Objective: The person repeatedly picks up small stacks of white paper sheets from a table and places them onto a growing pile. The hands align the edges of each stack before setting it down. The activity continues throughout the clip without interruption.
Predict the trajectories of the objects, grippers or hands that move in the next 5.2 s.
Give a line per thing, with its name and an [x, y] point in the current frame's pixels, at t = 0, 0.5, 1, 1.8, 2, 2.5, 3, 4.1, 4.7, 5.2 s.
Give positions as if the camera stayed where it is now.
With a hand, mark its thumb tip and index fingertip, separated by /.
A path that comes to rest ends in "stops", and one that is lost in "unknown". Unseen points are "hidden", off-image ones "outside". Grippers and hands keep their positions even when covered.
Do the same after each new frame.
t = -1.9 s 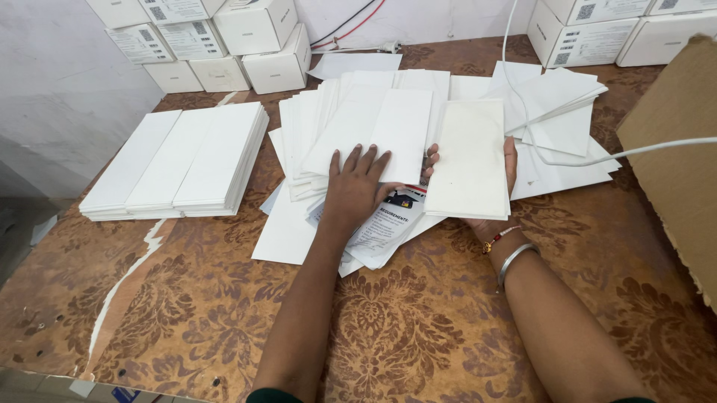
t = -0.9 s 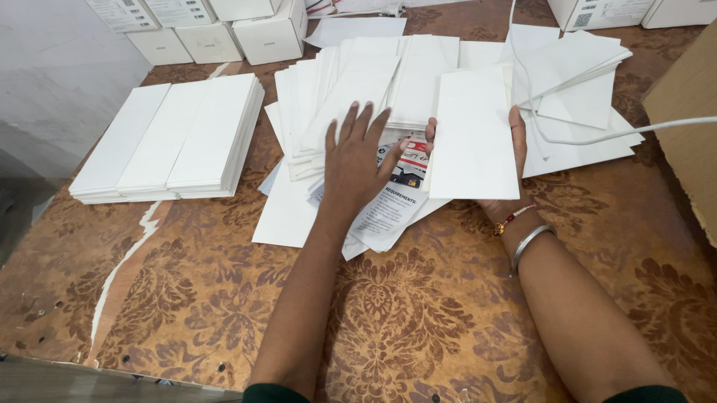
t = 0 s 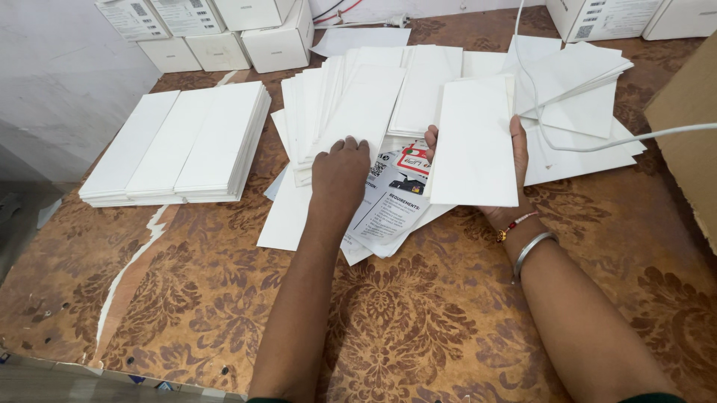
first stack of white paper sheets: [475, 142] [474, 143] [471, 147] [474, 141] [473, 142] [473, 142] [471, 141] [476, 143] [468, 141] [459, 106]
white paper sheet: [363, 112] [377, 105] [483, 136] [475, 134] [475, 136] [474, 136] [472, 136] hidden hidden hidden
white paper sheet: hidden hidden [364, 110] [380, 110] [393, 110] [389, 125] [377, 132] [453, 131] [467, 140] hidden
left hand: [352, 171]/[361, 145] [378, 154]/[387, 122] [419, 173]/[412, 136] [367, 156]/[373, 142] [397, 161]/[389, 149] [442, 180]/[436, 150] [412, 176]/[391, 141] [460, 173]/[445, 146] [442, 166]/[422, 147] [430, 205]/[401, 156]
right hand: [520, 117]/[451, 112] [520, 117]/[452, 111] [520, 120]/[453, 117] [520, 118]/[451, 110] [520, 120]/[449, 116] [524, 119]/[451, 113] [518, 118]/[444, 118] [528, 109]/[461, 100] [502, 118]/[450, 118] [435, 129]/[429, 102]

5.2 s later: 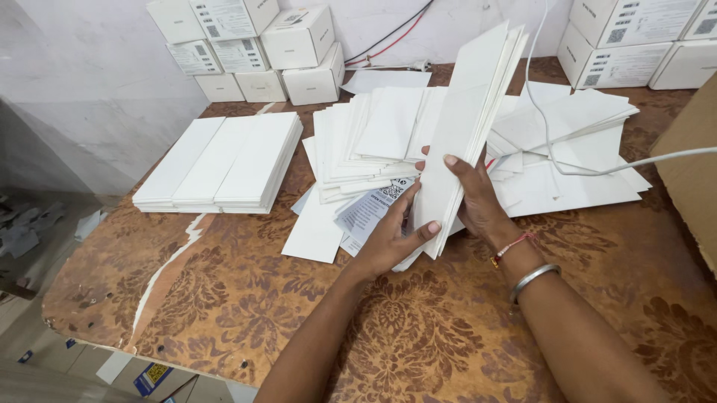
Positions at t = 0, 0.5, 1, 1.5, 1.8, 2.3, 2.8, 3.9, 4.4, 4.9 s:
first stack of white paper sheets: [468, 140] [421, 145] [441, 138] [435, 142] [435, 145] [453, 145] [427, 140] [163, 127] [173, 137] [176, 139]
left hand: [441, 223]/[416, 182] [435, 256]/[401, 173] [437, 259]/[398, 170] [434, 263]/[396, 183] [433, 267]/[401, 187] [427, 271]/[406, 175] [387, 253]/[336, 171] [176, 163]/[127, 130] [177, 171]/[134, 142] [180, 172]/[142, 150]
right hand: [446, 157]/[443, 136] [400, 206]/[427, 133] [410, 207]/[420, 155] [400, 217]/[405, 171] [400, 225]/[401, 178] [406, 223]/[406, 182] [381, 186]/[363, 178] [222, 210]/[217, 176] stops

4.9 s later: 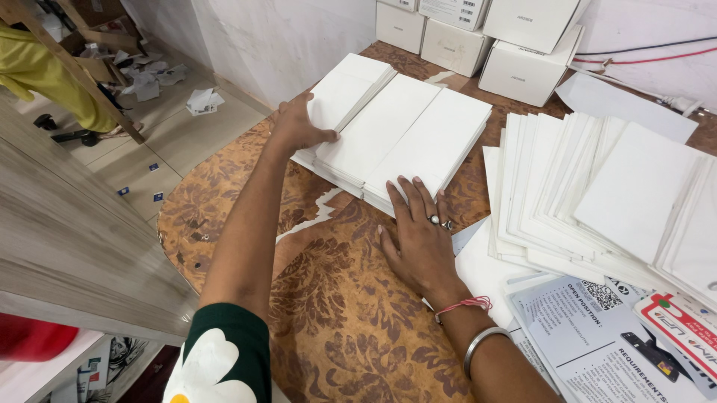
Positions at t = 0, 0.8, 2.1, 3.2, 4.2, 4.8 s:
first stack of white paper sheets: [345, 95] [346, 96] [343, 128] stops
left hand: [338, 141]/[307, 95] [335, 144]/[304, 82] [578, 287]/[604, 258] [657, 307]/[670, 290] outside [641, 300]/[675, 281]
right hand: [381, 229]/[393, 185] [385, 228]/[395, 186] [672, 344]/[684, 334] outside outside outside

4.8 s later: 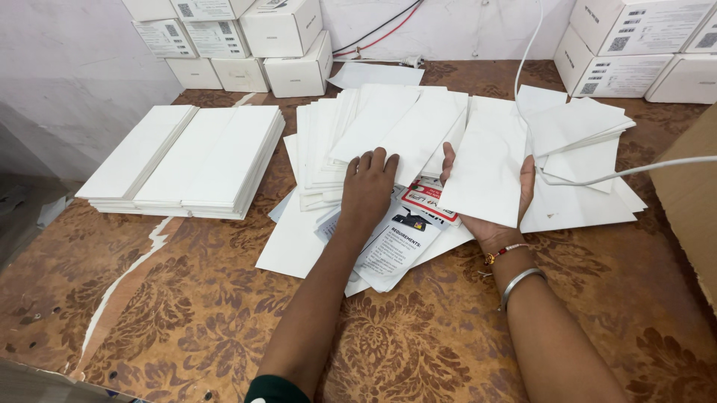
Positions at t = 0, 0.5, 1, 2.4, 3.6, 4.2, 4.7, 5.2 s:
left hand: [384, 177]/[394, 155] [427, 190]/[454, 151] [487, 219]/[498, 192] [426, 193]/[433, 160] [476, 220]/[495, 184] [474, 228]/[487, 190] [480, 236]/[509, 216] [485, 217]/[499, 191]
right hand: [535, 157]/[470, 137] [526, 150]/[469, 136] [537, 152]/[456, 143] [542, 159]/[470, 136] [539, 152]/[458, 140] [539, 151]/[459, 139] [537, 152]/[456, 137] [536, 155]/[470, 142]

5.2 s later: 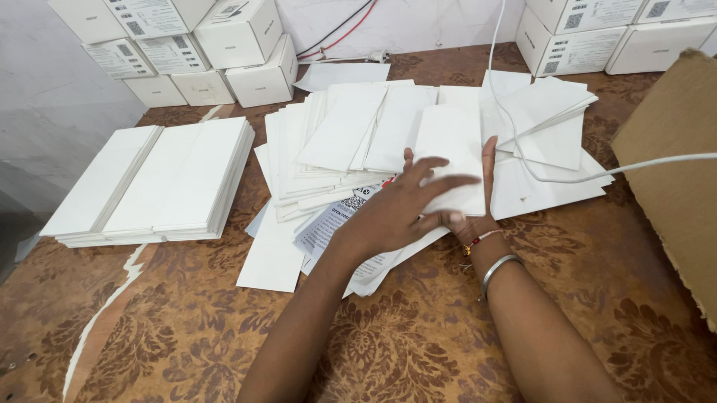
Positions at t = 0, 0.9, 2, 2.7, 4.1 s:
second stack of white paper sheets: [450, 159] [456, 162] [446, 158] [451, 160] [523, 139]
left hand: [454, 210]/[466, 182] [381, 183]/[391, 156] [432, 221]/[488, 193] [451, 224]/[484, 194] [480, 107]/[471, 95]
right hand: [499, 141]/[436, 134] [502, 140]/[431, 133] [503, 140]/[425, 131] [507, 134]/[424, 125] [582, 145]/[509, 104]

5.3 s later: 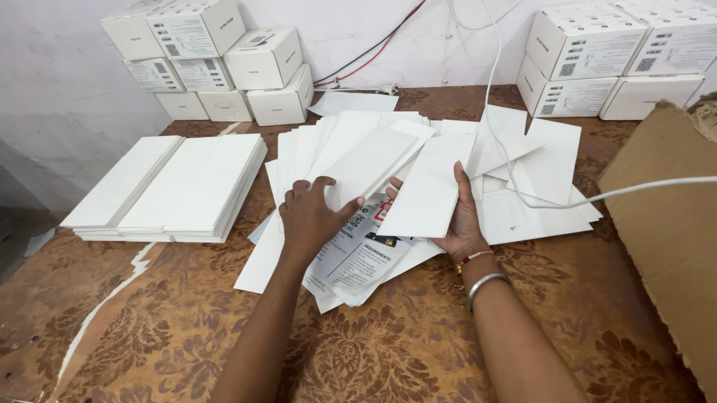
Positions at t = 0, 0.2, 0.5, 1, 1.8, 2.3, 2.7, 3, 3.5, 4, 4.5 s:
loose bunch of white paper sheets: [375, 162] [367, 167] [369, 169] [365, 170] [358, 168] stops
left hand: [360, 204]/[330, 183] [363, 218]/[334, 187] [361, 220]/[332, 185] [358, 216]/[331, 180] [438, 241]/[398, 207] [440, 250]/[405, 213] [379, 223]/[365, 193] [334, 218]/[348, 185] [415, 235]/[432, 196] [423, 250]/[437, 214] [403, 221]/[406, 194]
right hand: [460, 162]/[415, 163] [456, 163]/[409, 164] [455, 165]/[410, 166] [454, 164]/[409, 165] [456, 165]/[413, 170] [450, 168]/[407, 168] [462, 165]/[412, 166] [457, 165]/[410, 169] [469, 167]/[414, 166] [474, 168]/[414, 162] [475, 167]/[416, 162]

